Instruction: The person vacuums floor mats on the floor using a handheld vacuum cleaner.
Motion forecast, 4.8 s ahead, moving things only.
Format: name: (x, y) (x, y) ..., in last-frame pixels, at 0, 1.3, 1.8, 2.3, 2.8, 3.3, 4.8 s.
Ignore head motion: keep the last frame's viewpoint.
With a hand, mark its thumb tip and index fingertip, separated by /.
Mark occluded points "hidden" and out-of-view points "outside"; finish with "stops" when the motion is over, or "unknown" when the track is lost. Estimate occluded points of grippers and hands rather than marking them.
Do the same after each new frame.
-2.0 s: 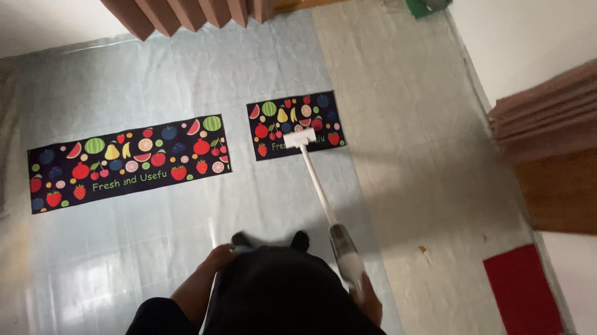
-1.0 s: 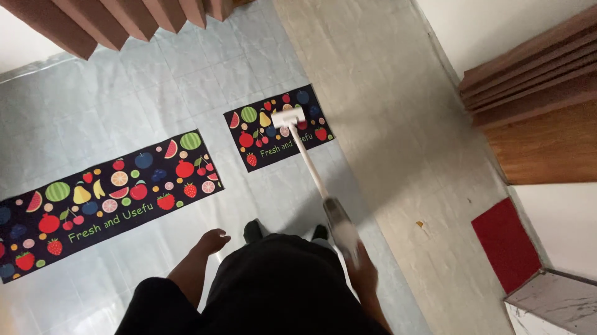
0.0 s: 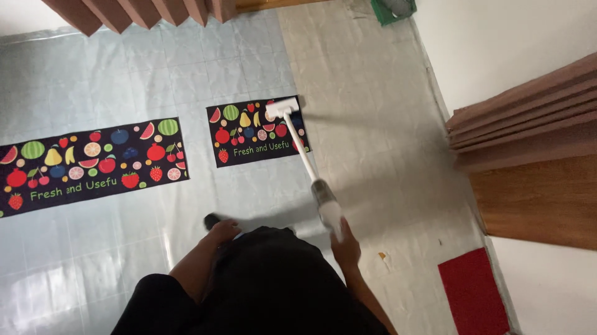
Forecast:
white stick vacuum cleaner: (312, 173) (317, 180) (317, 182) (307, 207) (290, 168) (295, 214) (285, 183)
left hand: (245, 228)/(240, 222) (231, 252)/(226, 247) (239, 248)/(239, 244) (214, 268)/(208, 262) (207, 273)/(203, 267) (202, 280)/(198, 274) (236, 287)/(231, 283)
right hand: (333, 234)/(344, 219) (334, 242)/(348, 224) (335, 243)/(349, 225) (323, 262)/(331, 246) (308, 221)/(323, 202) (315, 278)/(331, 257) (318, 234)/(323, 205)

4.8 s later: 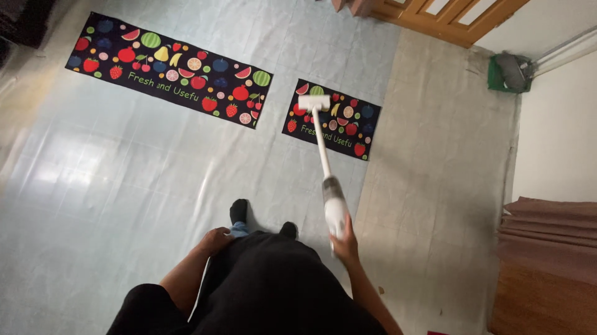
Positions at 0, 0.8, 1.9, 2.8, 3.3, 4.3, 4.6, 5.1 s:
white stick vacuum cleaner: (327, 173) (314, 143) (307, 156) (278, 165) (271, 140) (254, 144) (240, 146) (238, 153)
left hand: (235, 236)/(231, 231) (211, 232)/(207, 227) (224, 245)/(218, 240) (195, 229)/(192, 226) (193, 231)/(188, 227) (170, 205)/(170, 200) (129, 203)/(128, 198) (131, 202)/(133, 197)
right hand: (330, 233)/(349, 211) (311, 194)/(332, 178) (324, 212)/(339, 191) (298, 221)/(310, 201) (288, 194)/(301, 173) (260, 202)/(278, 182) (239, 210)/(258, 193) (231, 212)/(255, 202)

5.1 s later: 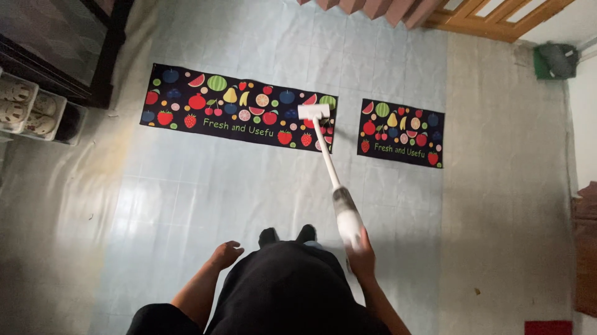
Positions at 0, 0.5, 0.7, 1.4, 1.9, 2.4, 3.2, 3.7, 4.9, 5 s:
white stick vacuum cleaner: (336, 183) (341, 213) (337, 207) (301, 192) (305, 178) (295, 211) (295, 184) (272, 169) (275, 174) (279, 203)
left hand: (246, 248)/(240, 243) (252, 240)/(247, 235) (247, 239)/(241, 234) (191, 229)/(188, 224) (204, 222)/(202, 216) (206, 233)/(203, 226) (211, 239)/(206, 232) (180, 221)/(178, 215) (195, 234)/(193, 228) (199, 232)/(198, 226)
right hand: (347, 242)/(364, 228) (350, 250)/(364, 236) (344, 269)/(359, 257) (298, 252)/(318, 236) (304, 235)/(323, 223) (299, 285)/(318, 268) (303, 250)/(319, 230) (271, 227)/(290, 208) (284, 235)/(299, 215) (289, 275)/(308, 258)

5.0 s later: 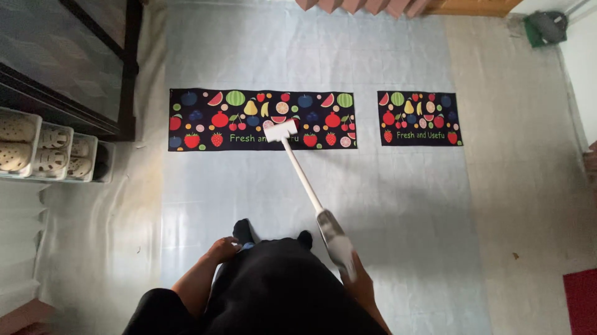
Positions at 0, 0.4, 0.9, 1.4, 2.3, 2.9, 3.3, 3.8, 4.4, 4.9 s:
white stick vacuum cleaner: (315, 202) (306, 179) (328, 222) (323, 180) (343, 189) (362, 194) (359, 162) (342, 192) (315, 195) (311, 169)
left hand: (243, 245)/(238, 239) (242, 245)/(236, 240) (251, 241)/(246, 233) (231, 244)/(225, 238) (251, 262)/(246, 257) (254, 265)/(248, 259) (249, 269)/(239, 264) (251, 263)/(245, 257) (214, 269)/(208, 264) (216, 260)/(211, 255)
right hand: (341, 268)/(354, 249) (328, 234)/(338, 215) (344, 294)/(360, 279) (339, 239)/(352, 225) (358, 249)/(372, 240) (377, 252)/(393, 237) (371, 216)/(386, 197) (355, 251)/(366, 234) (324, 256)/(341, 241) (321, 226)/(336, 204)

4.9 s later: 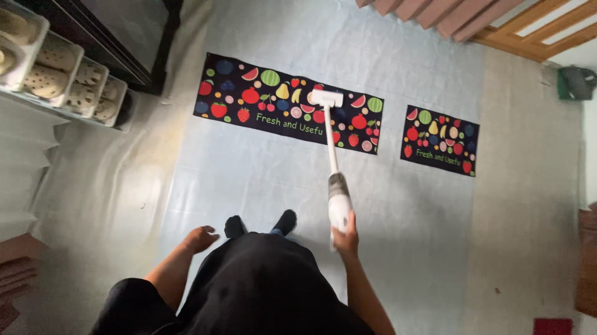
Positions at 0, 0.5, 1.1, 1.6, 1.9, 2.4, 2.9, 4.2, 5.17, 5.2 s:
white stick vacuum cleaner: (334, 168) (320, 210) (310, 154) (298, 200) (300, 159) (285, 192) (278, 143) (253, 178) (232, 174) (233, 173)
left hand: (223, 236)/(217, 230) (226, 230)/(221, 226) (231, 238)/(227, 231) (193, 229)/(188, 221) (184, 226)/(179, 220) (194, 236)/(186, 230) (193, 231)/(188, 226) (171, 234)/(167, 230) (136, 241)/(133, 237) (136, 241)/(134, 237)
right hand: (333, 225)/(351, 208) (325, 265)/(342, 249) (309, 213)/(326, 194) (298, 275)/(319, 258) (293, 215)/(314, 198) (295, 248)/(312, 228) (284, 199)/(300, 177) (266, 240)/(284, 216) (247, 241)/(265, 218) (248, 241)/(266, 218)

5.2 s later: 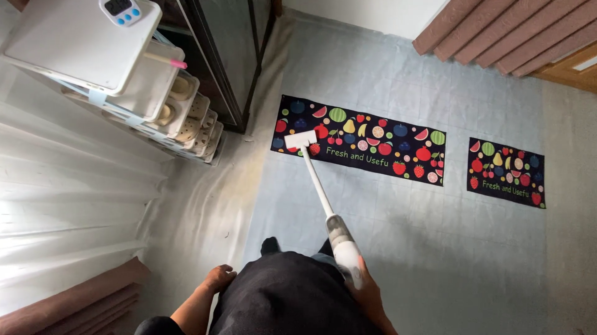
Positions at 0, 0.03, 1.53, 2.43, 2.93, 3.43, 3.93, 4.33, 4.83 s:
white stick vacuum cleaner: (327, 208) (328, 208) (351, 190) (351, 204) (354, 204) (353, 225) (346, 202) (338, 216) (337, 222)
left hand: (240, 271)/(234, 267) (240, 271)/(234, 267) (300, 269)/(293, 267) (281, 267)/(274, 262) (267, 264)/(261, 260) (269, 269)/(264, 264) (257, 255)/(251, 249) (260, 242)/(258, 237) (249, 240)/(245, 234)
right hand: (347, 276)/(362, 253) (348, 275)/(363, 252) (395, 236)/(391, 209) (385, 262)/(394, 243) (371, 264)/(383, 250) (368, 296)/(384, 283) (354, 262)/(369, 248) (341, 287)/(360, 269) (336, 292)/(354, 280)

